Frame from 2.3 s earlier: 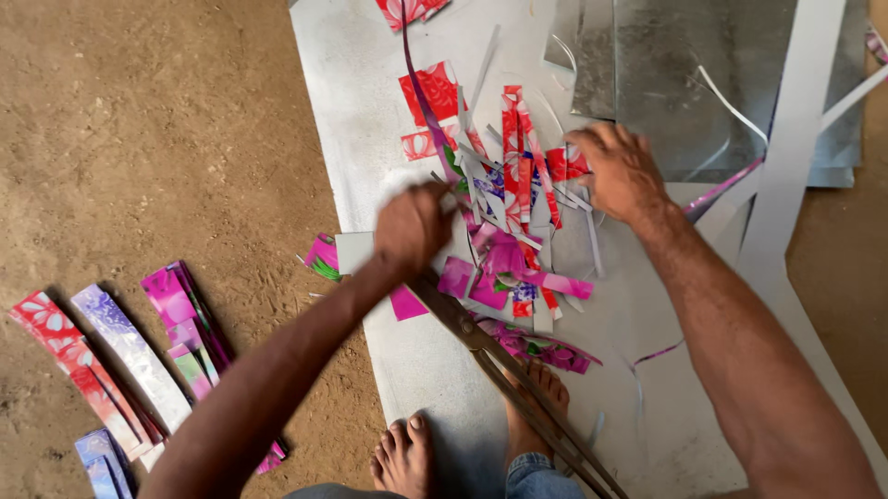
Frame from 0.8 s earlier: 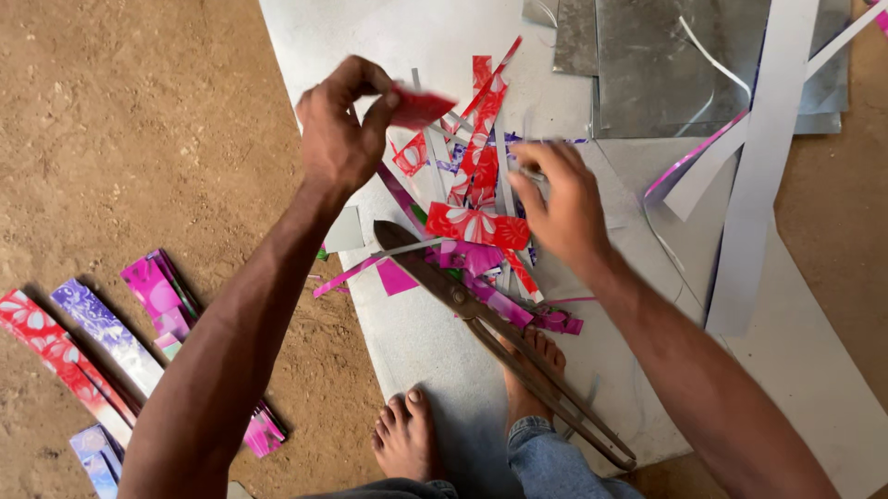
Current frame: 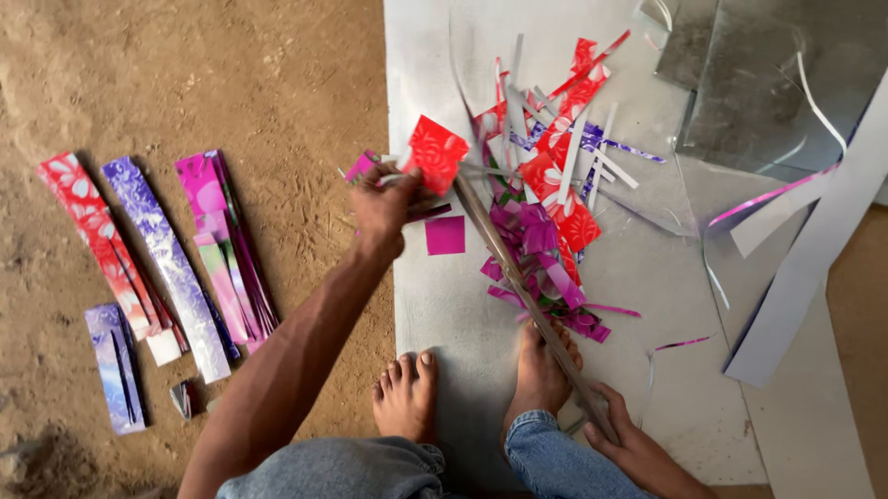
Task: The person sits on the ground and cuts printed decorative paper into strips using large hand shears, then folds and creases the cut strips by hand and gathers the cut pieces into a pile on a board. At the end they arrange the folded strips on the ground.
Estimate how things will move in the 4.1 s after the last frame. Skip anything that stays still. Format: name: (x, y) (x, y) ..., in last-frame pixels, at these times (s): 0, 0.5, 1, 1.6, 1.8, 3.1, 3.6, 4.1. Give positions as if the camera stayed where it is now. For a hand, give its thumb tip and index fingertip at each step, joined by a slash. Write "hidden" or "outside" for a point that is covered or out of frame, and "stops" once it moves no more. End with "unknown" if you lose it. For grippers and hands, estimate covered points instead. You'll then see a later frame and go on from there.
large metal hand shears: (524, 294) (530, 299) (524, 314) (522, 321) (520, 311) (505, 320) (515, 303) (535, 311)
pile of colourful paper offcuts: (548, 194) (548, 194) (548, 194) (554, 216) (540, 197) stops
red floral square offcut: (433, 154) (469, 205) (448, 242) stops
red floral rectangular offcut: (561, 202) (561, 202) (561, 202) (562, 126) (437, 144) hidden hidden hidden
tapered magenta floral strip: (494, 143) (494, 143) (494, 143) (494, 143) (494, 143) hidden (426, 134) (416, 215)
left hand: (415, 175)/(409, 172) (450, 209)/(440, 202) (461, 189)/(456, 171) (526, 119)/(531, 113) (401, 160)/(395, 161) (609, 166)/(629, 127) (314, 117)/(302, 109) (336, 271)/(332, 268)
right hand: (588, 429)/(592, 386) (589, 427)/(591, 398) (576, 419)/(592, 430) (576, 428)/(588, 413) (584, 441)/(592, 399) (562, 437)/(579, 423) (572, 435)/(579, 398) (592, 438)/(593, 406)

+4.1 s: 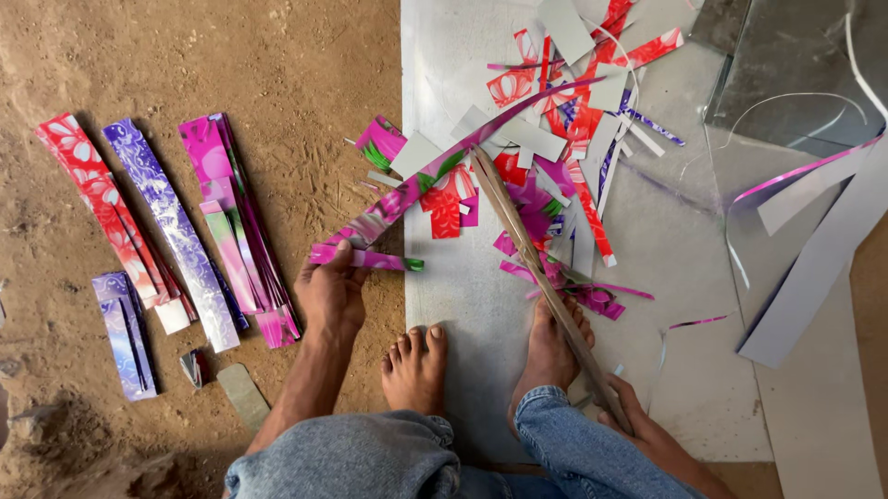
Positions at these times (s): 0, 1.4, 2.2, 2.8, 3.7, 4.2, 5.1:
large metal hand shears: (544, 284) (552, 281) (593, 291) (735, 313) (810, 378) (847, 375) (847, 375)
pile of colourful paper offcuts: (548, 166) (548, 166) (548, 166) (578, 156) (618, 142) (588, 135) (682, 153)
red floral square offcut: (443, 212) (443, 212) (443, 212) (443, 212) (553, 225) (544, 218) (544, 218)
tapered magenta floral strip: (423, 183) (479, 207) (518, 181) (625, 189) (634, 172) stops
tapered purple floral strip with white back: (819, 183) (819, 183) (819, 183) (819, 183) (819, 183) (833, 146) (540, 105)
small grey square offcut: (416, 157) (416, 157) (416, 157) (416, 157) (558, 168) (543, 166) (543, 166)
left hand: (340, 241)/(337, 238) (431, 220)/(432, 214) (486, 196)/(472, 158) (583, 203)/(606, 159) (537, 214)/(534, 138) (566, 382)/(597, 371) (494, 166)/(497, 162)
right hand: (599, 411)/(600, 380) (600, 396)/(606, 413) (622, 424)/(621, 436) (679, 440)/(674, 459) (718, 435)/(779, 448) (777, 140)/(830, 155) (690, 317)/(737, 310)

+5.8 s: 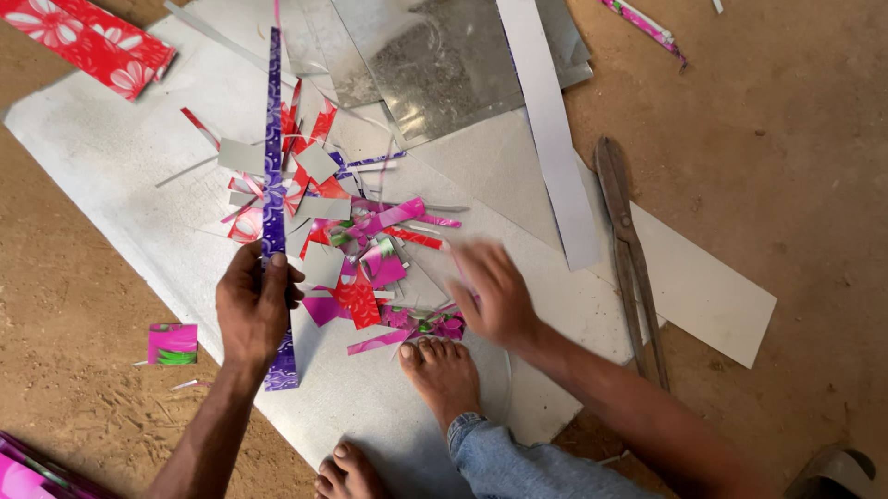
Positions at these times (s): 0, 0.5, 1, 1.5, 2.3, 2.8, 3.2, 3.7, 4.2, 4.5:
pile of colourful paper offcuts: (340, 233) (340, 233) (340, 233) (340, 233) (340, 233) (340, 233) (340, 233) (340, 233) (337, 215) (335, 209)
tapered purple floral strip with white back: (275, 208) (273, 239) (311, 303) (278, 264) (382, 287) (338, 348) (351, 332) (269, 217) (269, 217) (203, 238)
small magenta square with green leaf: (172, 344) (172, 344) (172, 344) (172, 344) (172, 344) (172, 344) (172, 344) (183, 333) (317, 248) (317, 248)
left hand: (280, 256)/(284, 246) (275, 275)/(279, 270) (282, 343)/(286, 345) (223, 264)/(310, 252) (333, 331)/(326, 314) (337, 378)/(257, 271) (302, 347)/(233, 304) (207, 344)/(158, 326) (295, 275)/(262, 246) (261, 277)/(196, 254)
right hand: (450, 289)/(451, 254) (541, 319)/(536, 317) (322, 323)/(311, 258) (274, 215)/(274, 262) (357, 208)/(374, 192) (331, 283)/(337, 331) (336, 264)/(344, 318) (382, 202)/(385, 169) (414, 275)/(393, 243) (446, 279)/(444, 237)

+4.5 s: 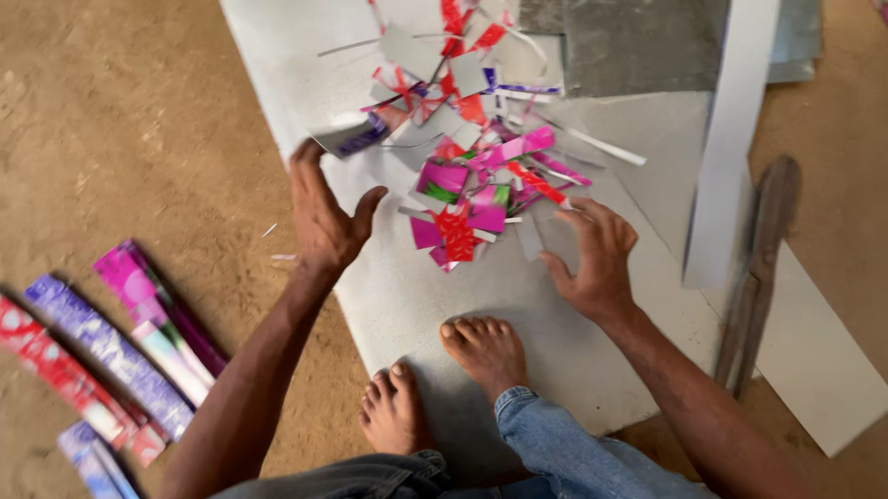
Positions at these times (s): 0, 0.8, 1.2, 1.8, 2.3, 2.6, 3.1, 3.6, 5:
tapered purple floral strip with white back: (355, 134) (447, 106) stops
long wide white strip with purple underside: (735, 111) (840, 40) outside outside outside outside outside outside hidden
thin curled pink strip: hidden hidden hidden hidden outside outside outside outside (488, 110)
left hand: (379, 188)/(333, 146) (436, 166)/(449, 121) (550, 115)/(564, 66) (670, 61)/(669, 8) (652, 71)/(649, 23) (663, 68)/(658, 19) (650, 59)/(648, 16) (464, 117)/outside (491, 139)/(442, 90)
right hand: (546, 255)/(565, 213) (772, 215)/(856, 176) (875, 116)/outside outside outside outside outside outside (474, 87)/(471, 66)

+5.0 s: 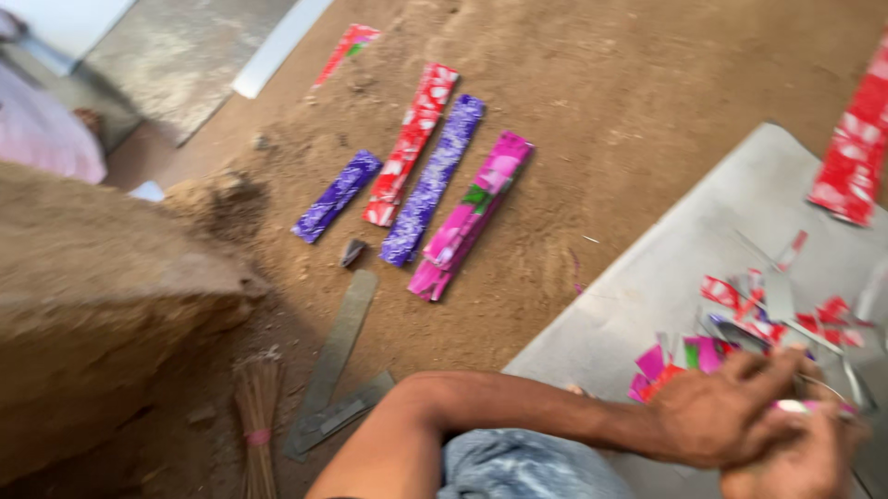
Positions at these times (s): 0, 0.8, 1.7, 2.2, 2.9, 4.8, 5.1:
thin curled pink strip: (808, 408) (757, 440) (647, 462) hidden hidden hidden hidden
left hand: (791, 423)/(797, 359) (719, 436)/(702, 444) (649, 430)/(644, 461) (590, 301)/(603, 271) (580, 293)/(582, 284) unknown
right hand: (818, 386)/(833, 377) (828, 421)/(803, 432) (674, 458)/(681, 434) (801, 418)/(869, 417) (614, 265)/(624, 262) (579, 324)/(585, 316) (576, 307)/(583, 307)

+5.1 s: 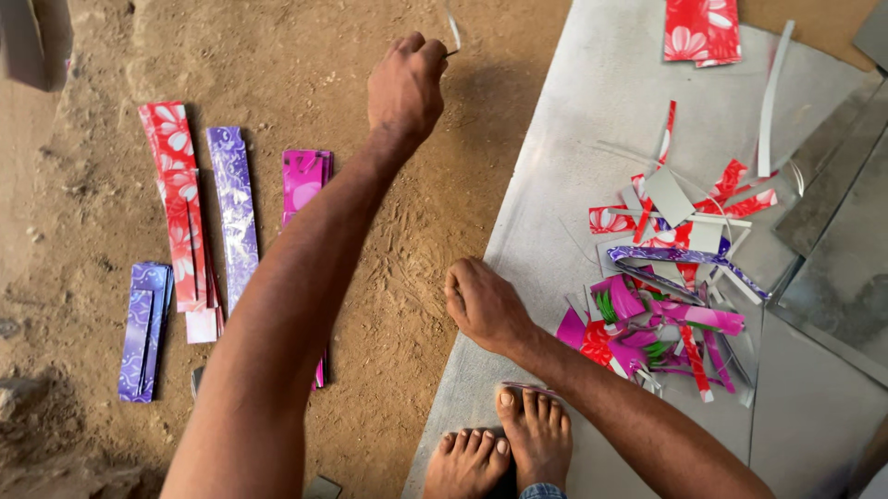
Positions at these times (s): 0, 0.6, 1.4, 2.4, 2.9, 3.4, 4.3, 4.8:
thin dark pink sliver: (450, 53) (488, 241) (674, 347) hidden hidden hidden (626, 318) (605, 413)
left hand: (448, 52)/(442, 47) (463, 221)/(467, 227) (668, 310)/(684, 291) unknown
right hand: (449, 292)/(456, 287) (639, 258)/(750, 175) (858, 360)/(800, 290) unknown

